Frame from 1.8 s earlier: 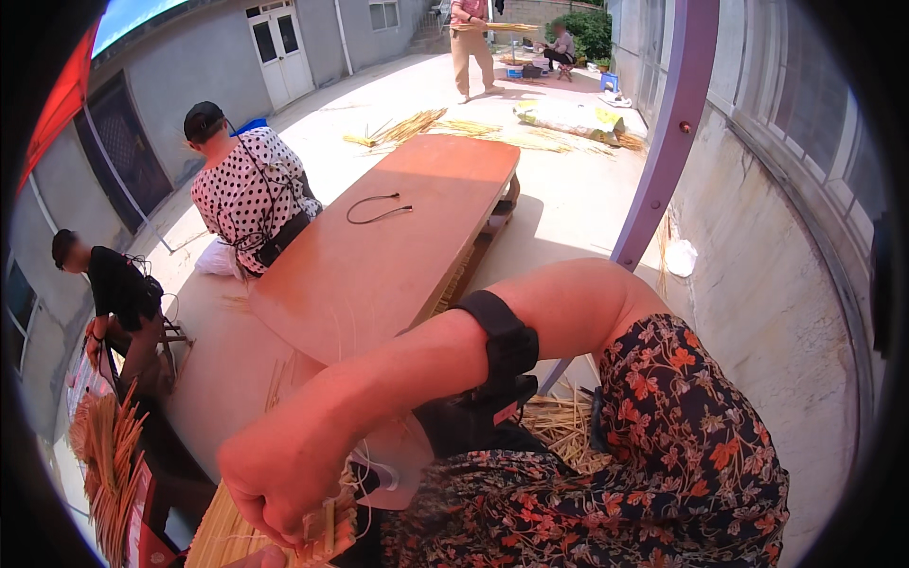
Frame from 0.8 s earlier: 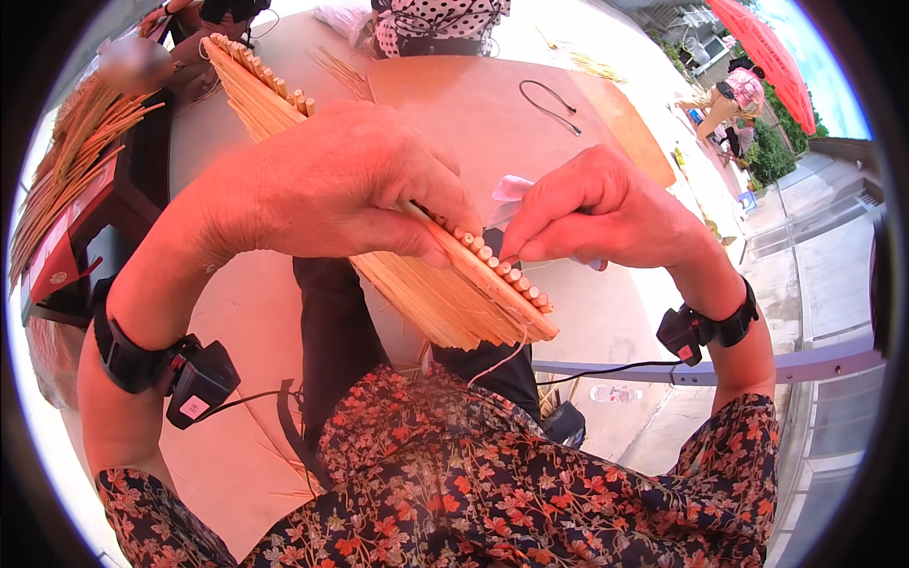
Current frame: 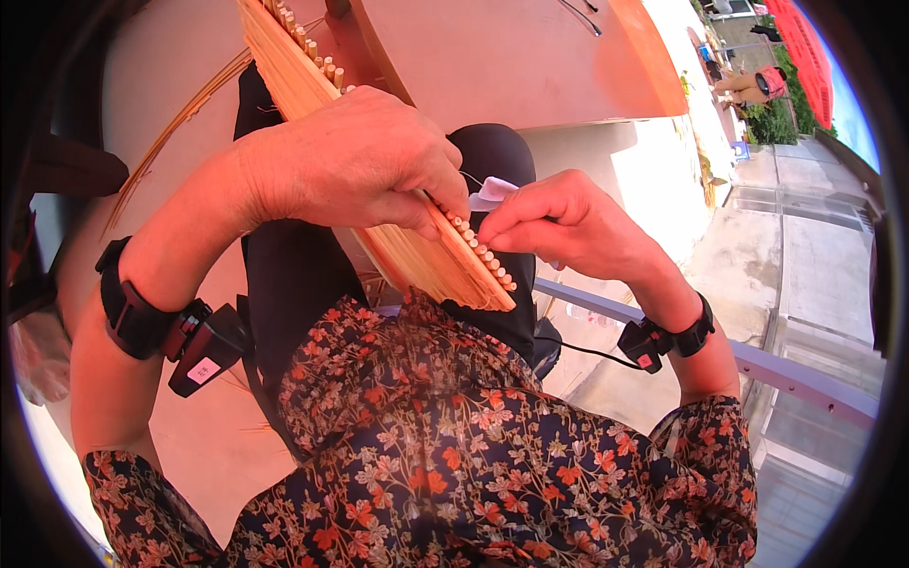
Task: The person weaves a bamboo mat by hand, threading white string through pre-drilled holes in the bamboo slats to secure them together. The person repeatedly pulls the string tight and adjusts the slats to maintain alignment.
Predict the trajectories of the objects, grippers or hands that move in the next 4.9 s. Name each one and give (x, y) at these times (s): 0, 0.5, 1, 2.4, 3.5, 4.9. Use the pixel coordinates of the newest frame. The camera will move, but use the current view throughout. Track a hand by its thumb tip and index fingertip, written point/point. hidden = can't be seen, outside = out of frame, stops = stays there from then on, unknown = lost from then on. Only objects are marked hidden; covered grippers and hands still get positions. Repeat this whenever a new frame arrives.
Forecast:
bamboo slat mat: (376, 192) (389, 207) (384, 217) (392, 215) (321, 261) (509, 102)
needle with white string: (474, 227) (480, 243) (473, 252) (484, 252) (480, 222) (528, 188)
left hand: (416, 219)/(442, 210) (429, 235)/(449, 226) (423, 250)/(442, 238) (436, 250)/(452, 234) (225, 363)/(255, 343) (493, 222)/(552, 204)
right hand: (498, 241)/(483, 239) (495, 257)/(487, 255) (496, 272)/(489, 267) (503, 265)/(499, 266) (493, 377)/(466, 232) (541, 241)/(539, 217)

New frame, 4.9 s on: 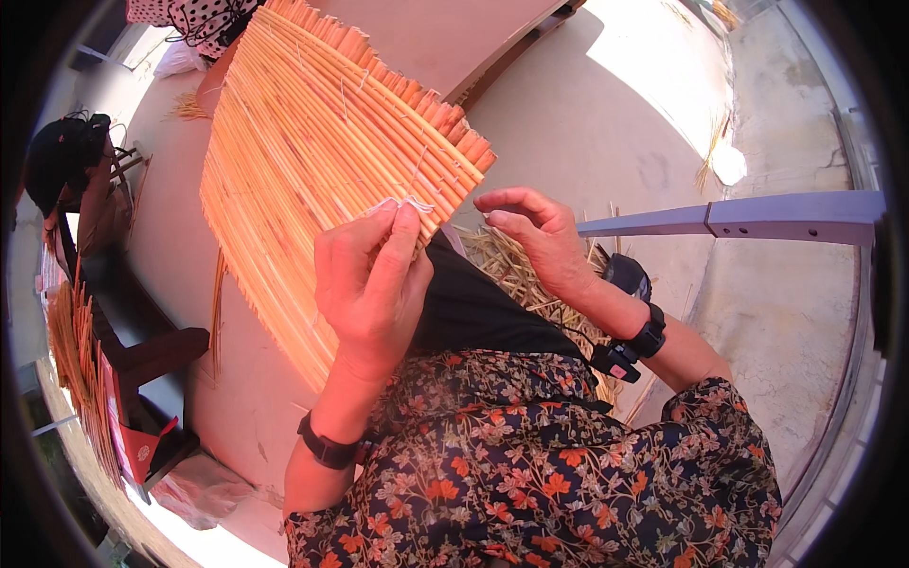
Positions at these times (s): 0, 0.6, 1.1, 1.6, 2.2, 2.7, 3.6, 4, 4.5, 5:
bamboo slat mat: (320, 163) (319, 190) (303, 212) (297, 222) (285, 235) (269, 245) (282, 272) (291, 273) (184, 323) (174, 324)
needle with white string: (401, 204) (409, 223) (392, 248) (399, 249) (453, 205) (415, 203) (407, 217) (440, 236) (274, 290) (171, 350)
left hand: (406, 247)/(417, 209) (402, 260)/(411, 219) (387, 292)/(397, 250) (390, 291)/(398, 258) (357, 289)/(353, 258) (332, 302)/(320, 277) (342, 309)/(329, 284) (355, 308)/(341, 275) (191, 367)/(145, 332) (178, 373)/(125, 337)
right hand: (496, 213)/(486, 189) (452, 236)/(440, 211) (443, 257)/(424, 236) (444, 255)/(433, 244) (541, 168)/(536, 171) (493, 119)/(490, 131) (439, 148)/(449, 166) (456, 160)/(465, 173) (331, 246)/(329, 255) (184, 340)/(172, 333)

